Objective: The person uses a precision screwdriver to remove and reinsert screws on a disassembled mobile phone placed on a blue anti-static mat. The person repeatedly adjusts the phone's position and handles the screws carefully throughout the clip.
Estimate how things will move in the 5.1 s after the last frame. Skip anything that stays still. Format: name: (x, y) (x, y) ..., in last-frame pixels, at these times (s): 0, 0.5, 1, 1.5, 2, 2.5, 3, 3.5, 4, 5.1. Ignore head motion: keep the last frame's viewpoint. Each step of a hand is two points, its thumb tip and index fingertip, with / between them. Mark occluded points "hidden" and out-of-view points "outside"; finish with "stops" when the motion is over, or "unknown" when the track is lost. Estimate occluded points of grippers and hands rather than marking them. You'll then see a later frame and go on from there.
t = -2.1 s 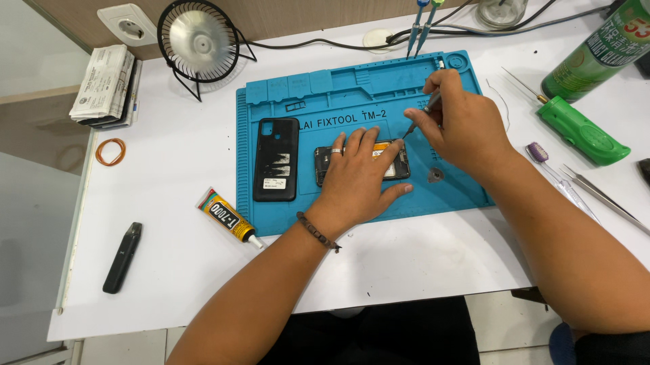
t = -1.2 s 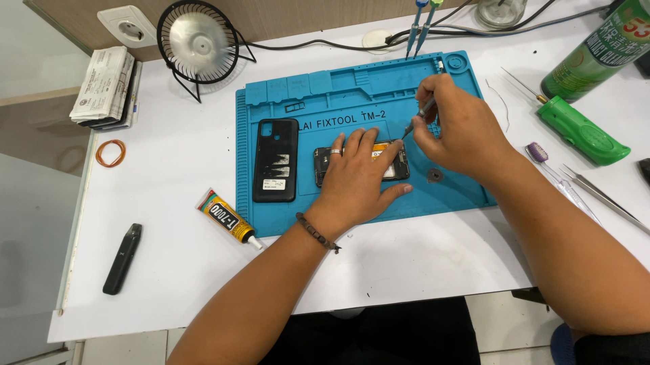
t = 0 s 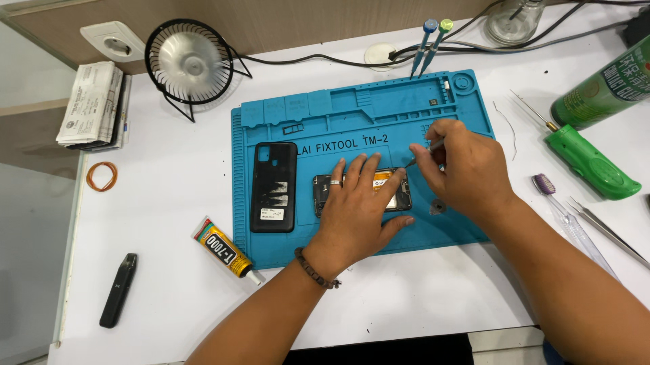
left hand: (410, 219)/(401, 171) (410, 220)/(403, 173) (423, 215)/(407, 195) (439, 210)/(436, 209) (435, 218)/(431, 209) (456, 236)/(444, 223) (398, 210)/(394, 172) (402, 214)/(399, 177) stops

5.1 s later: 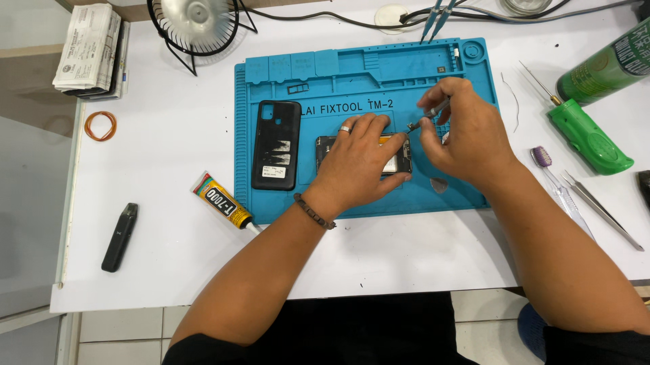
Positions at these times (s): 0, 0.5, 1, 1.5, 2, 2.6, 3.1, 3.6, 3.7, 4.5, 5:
silver precision screwdriver: (430, 116) (430, 115) (431, 115) (432, 115) (431, 117) (431, 114) (429, 114) (430, 117) (431, 115) (429, 114) (454, 94)
left hand: (404, 176)/(402, 139) (405, 176)/(402, 139) (405, 175)/(402, 138) (405, 175)/(402, 138) (404, 176)/(402, 139) (404, 176)/(402, 138) (404, 176)/(402, 137) (405, 176)/(403, 137) (405, 176)/(402, 138) (404, 175)/(402, 137) (408, 153)/(400, 123)
right hand: (424, 118)/(435, 97) (424, 115)/(436, 97) (426, 114)/(440, 96) (425, 113)/(441, 97) (425, 110)/(442, 97) (423, 117)/(437, 97) (424, 117)/(436, 94) (426, 120)/(432, 98) (426, 116)/(437, 98) (423, 116)/(436, 96) (444, 93)/(467, 72)

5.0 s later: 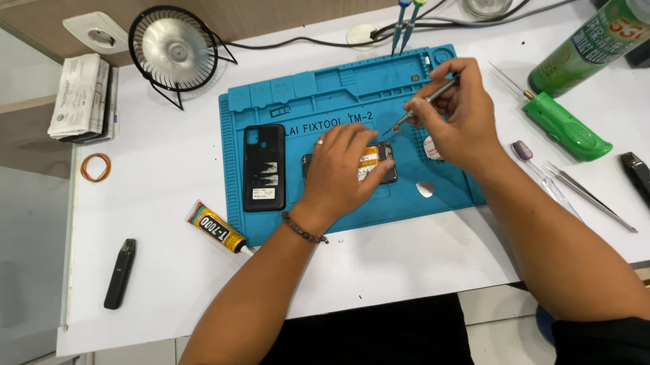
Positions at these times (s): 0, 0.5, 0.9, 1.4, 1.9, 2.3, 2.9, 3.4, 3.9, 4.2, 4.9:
silver precision screwdriver: (424, 103) (414, 115) (411, 118) (414, 113) (419, 109) (416, 112) (418, 115) (420, 117) (412, 145) (411, 147) (408, 151)
left hand: (389, 164)/(377, 136) (378, 150)/(378, 141) (376, 150)/(378, 151) (362, 145)/(366, 147) (359, 140)/(363, 144) (355, 139)/(359, 144) (357, 138)/(363, 136) (364, 139)/(371, 141) (365, 147)/(368, 141) (370, 153)/(369, 151) (372, 157)/(370, 152)
right hand: (414, 103)/(433, 82) (403, 114)/(421, 95) (400, 116)/(417, 97) (408, 107)/(427, 90) (413, 106)/(437, 87) (408, 114)/(435, 93) (410, 112)/(444, 104) (408, 117)/(441, 105) (395, 139)/(405, 138) (391, 139)/(400, 140) (389, 146)/(396, 144)

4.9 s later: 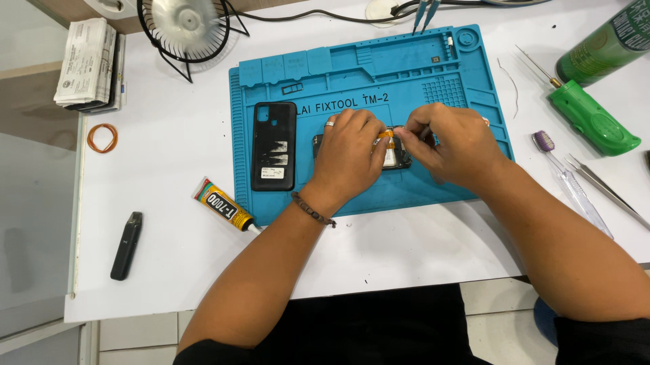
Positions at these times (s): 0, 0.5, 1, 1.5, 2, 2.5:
silver precision screwdriver: (424, 134) (414, 144) (412, 147) (414, 137) (411, 135) (418, 138)
left hand: (385, 138)/(383, 134) (386, 141)/(382, 134) (390, 148)/(388, 132) (394, 168)/(396, 130) stops
right hand: (404, 128)/(412, 126) (393, 143)/(405, 134) (405, 158)/(398, 143) (409, 144)/(408, 131) (408, 137)/(413, 131) (404, 135)/(419, 128)

